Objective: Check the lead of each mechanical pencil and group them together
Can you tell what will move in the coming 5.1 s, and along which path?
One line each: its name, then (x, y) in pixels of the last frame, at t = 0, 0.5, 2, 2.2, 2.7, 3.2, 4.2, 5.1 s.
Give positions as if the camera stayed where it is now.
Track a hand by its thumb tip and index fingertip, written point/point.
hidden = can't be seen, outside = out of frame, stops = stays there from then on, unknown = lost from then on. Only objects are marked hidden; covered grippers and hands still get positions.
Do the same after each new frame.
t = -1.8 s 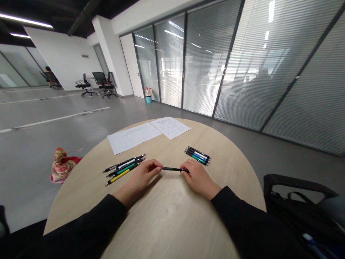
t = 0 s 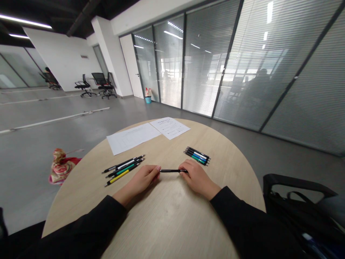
black mechanical pencil: (174, 170) (174, 169) (174, 169) (174, 169) (175, 170) (175, 170) (175, 171) (163, 169)
left hand: (163, 167)/(156, 181) (163, 169)/(161, 175) (164, 172)/(161, 175) (163, 167)/(160, 180) (164, 172)/(161, 176) (165, 170)/(159, 181) (163, 170)/(160, 176) (158, 161)/(155, 167)
right hand: (181, 172)/(180, 173) (182, 171)/(180, 172) (182, 171)/(180, 171) (183, 170)/(180, 171) (182, 171)/(180, 172) (183, 171)/(180, 171) (181, 173)/(179, 174) (177, 185)/(167, 186)

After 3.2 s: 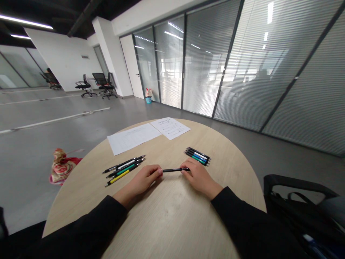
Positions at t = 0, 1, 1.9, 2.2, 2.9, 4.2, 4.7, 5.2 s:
black mechanical pencil: (175, 170) (175, 171) (164, 169) (163, 170) (165, 171) (165, 173) (163, 170) (167, 169)
left hand: (165, 170)/(160, 181) (164, 170)/(160, 176) (159, 162)/(156, 167) (165, 169)/(164, 174) (167, 173)/(165, 178) (167, 172)/(165, 179) (166, 170)/(162, 177) (166, 169)/(162, 175)
right hand: (183, 171)/(181, 171) (182, 174)/(180, 175) (177, 185)/(168, 186) (171, 191)/(166, 191) (167, 193)/(166, 193) (168, 195)/(163, 188) (171, 190)/(164, 185) (179, 177)/(174, 174)

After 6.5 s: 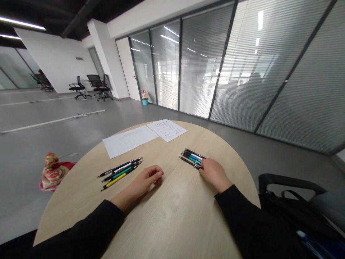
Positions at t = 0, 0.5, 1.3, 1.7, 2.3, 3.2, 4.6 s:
yellow mechanical pencil with black grip: (116, 180) (116, 180) (116, 180) (116, 180) (112, 183) hidden (164, 175)
left hand: (164, 173)/(162, 178) (164, 173)/(162, 178) (164, 174)/(161, 179) (160, 175)/(159, 179) (137, 167)/(138, 164) (146, 173)/(145, 176) (159, 174)/(158, 178)
right hand: (202, 169)/(202, 168) (203, 167)/(204, 168) (201, 166)/(204, 167) (191, 168)/(195, 172) (187, 171)/(190, 176) (181, 177)/(184, 181) (167, 176)/(170, 177)

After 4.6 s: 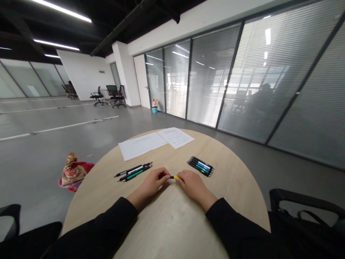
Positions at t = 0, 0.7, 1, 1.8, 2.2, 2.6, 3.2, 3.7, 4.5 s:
right hand: (177, 179)/(179, 181) (187, 176)/(184, 176) (188, 176)/(184, 175) (191, 175)/(188, 174) (191, 175)/(189, 174) (191, 174)/(189, 173) (192, 173)/(190, 173) (192, 172)/(191, 174) (192, 171)/(193, 176)

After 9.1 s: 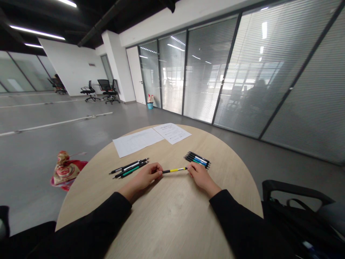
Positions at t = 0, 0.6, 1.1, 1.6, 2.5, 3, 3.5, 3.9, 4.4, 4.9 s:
right hand: (188, 167)/(191, 174) (188, 167)/(192, 175) (188, 166)/(191, 175) (188, 166)/(192, 175) (188, 166)/(192, 177) (188, 165)/(192, 177) (188, 166)/(192, 177) (188, 166)/(191, 177) (185, 169)/(186, 176) (185, 172)/(183, 175)

